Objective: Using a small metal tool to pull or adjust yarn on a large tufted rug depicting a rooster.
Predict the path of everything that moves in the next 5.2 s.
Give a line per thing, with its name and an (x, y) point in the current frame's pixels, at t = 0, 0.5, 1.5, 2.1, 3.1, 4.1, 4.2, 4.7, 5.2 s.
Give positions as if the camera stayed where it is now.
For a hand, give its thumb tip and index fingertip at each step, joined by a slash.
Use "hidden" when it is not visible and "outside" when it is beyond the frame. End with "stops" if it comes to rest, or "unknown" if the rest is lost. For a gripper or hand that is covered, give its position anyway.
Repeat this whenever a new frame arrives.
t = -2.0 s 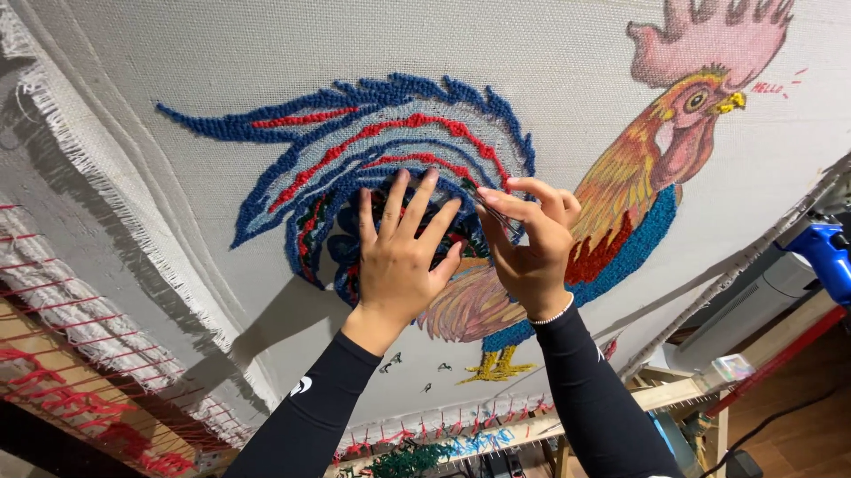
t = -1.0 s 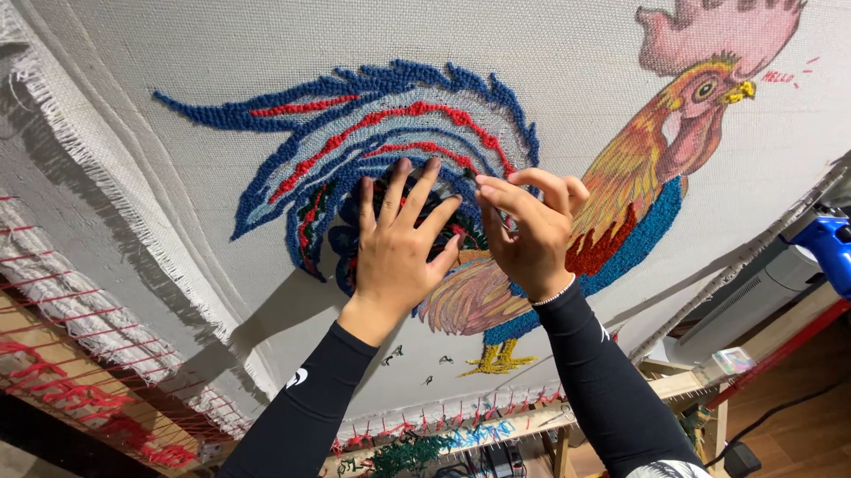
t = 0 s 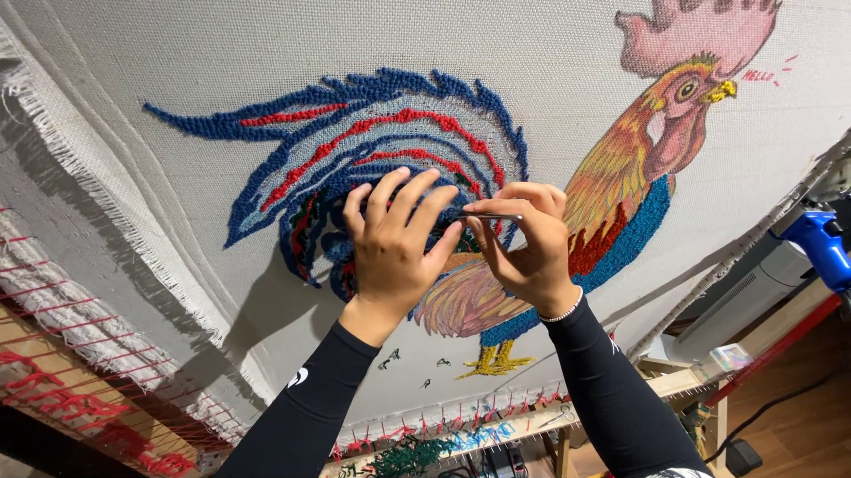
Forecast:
small metal tweezers: (492, 216) (510, 198) (517, 198) (520, 196) (490, 203) (490, 224) (496, 211) (496, 211) (486, 196)
left hand: (459, 224)/(452, 192) (462, 223)/(446, 223) (464, 214)/(448, 177) (457, 203)/(453, 170) (460, 210)/(447, 189) (455, 227)/(446, 199) (456, 225)/(449, 202) (451, 216)/(450, 204) (454, 223)/(443, 217)
right hand: (469, 221)/(474, 206) (485, 203)/(489, 194) (492, 201)/(497, 190) (496, 200)/(499, 187) (475, 200)/(476, 186) (476, 221)/(476, 211) (483, 207)/(483, 199) (484, 207)/(486, 196) (472, 195)/(475, 181)

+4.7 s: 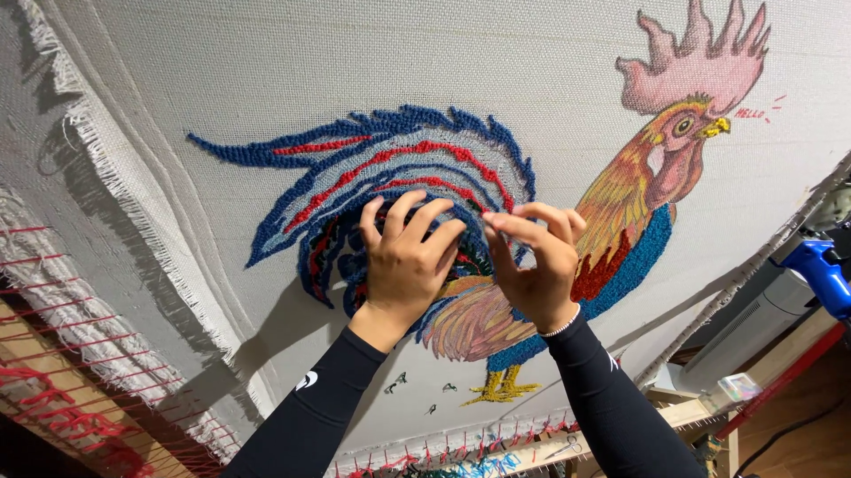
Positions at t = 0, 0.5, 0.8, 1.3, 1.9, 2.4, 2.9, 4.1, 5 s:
right hand: (490, 229)/(492, 218) (478, 217)/(481, 204) (481, 239)/(480, 227) (478, 219)/(478, 206) (478, 218)/(479, 205) (479, 218)/(480, 206) (483, 219)/(486, 208) (476, 234)/(475, 223) (477, 235)/(478, 226)

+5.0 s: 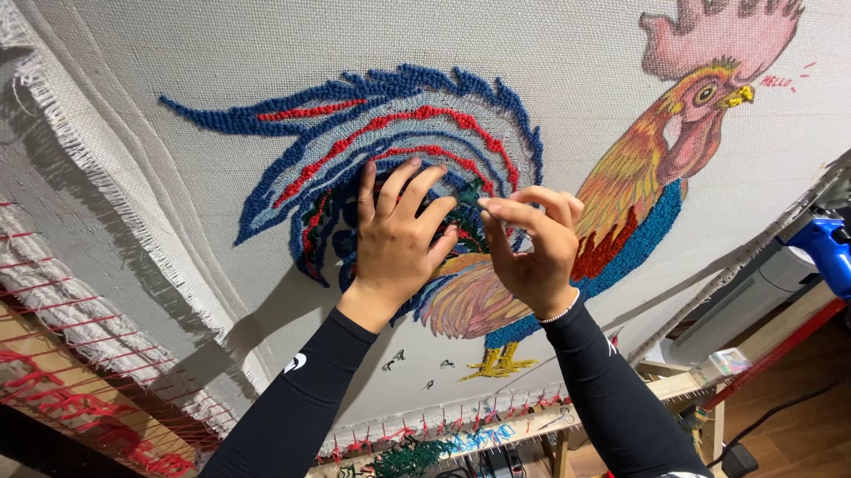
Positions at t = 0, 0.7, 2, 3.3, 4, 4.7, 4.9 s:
small metal tweezers: (497, 214) (501, 217) (529, 229) (519, 214) (509, 225) (511, 204) (516, 219)
left hand: (455, 226)/(452, 205) (455, 227)/(453, 204) (472, 227)/(467, 221) (474, 236)/(455, 231) (472, 228)/(463, 197) (480, 245)/(462, 229) (479, 235)/(464, 202)
right hand: (485, 215)/(487, 205) (490, 217)/(492, 209) (505, 223)/(510, 216) (499, 207)/(503, 198) (492, 223)/(492, 215) (498, 198)/(500, 189) (498, 212)/(498, 203)

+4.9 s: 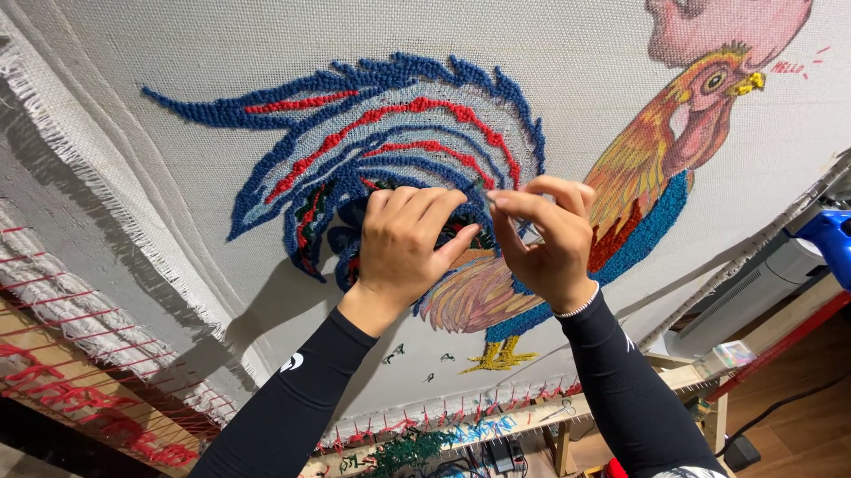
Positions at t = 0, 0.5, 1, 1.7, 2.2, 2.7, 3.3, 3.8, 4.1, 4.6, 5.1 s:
small metal tweezers: (513, 214) (505, 198) (513, 205) (517, 221) (513, 205) (510, 198) (516, 206) (505, 194) (507, 203) (511, 198) (514, 197)
left hand: (476, 230)/(461, 197) (474, 228)/(458, 191) (472, 228)/(457, 191) (472, 227)/(459, 189) (485, 244)/(462, 232) (481, 237)/(460, 226) (480, 246)/(462, 233) (479, 241)/(458, 235) (471, 236)/(455, 225) (468, 231)/(452, 212) (467, 230)/(452, 210)
right hand: (496, 206)/(496, 197) (493, 195)/(493, 180) (499, 201)/(502, 190) (494, 217)/(496, 206) (494, 200)/(500, 189) (496, 193)/(500, 184) (499, 200)/(506, 187) (490, 191)/(495, 179) (488, 199)/(491, 191) (492, 193)/(497, 183) (497, 192)/(502, 185)

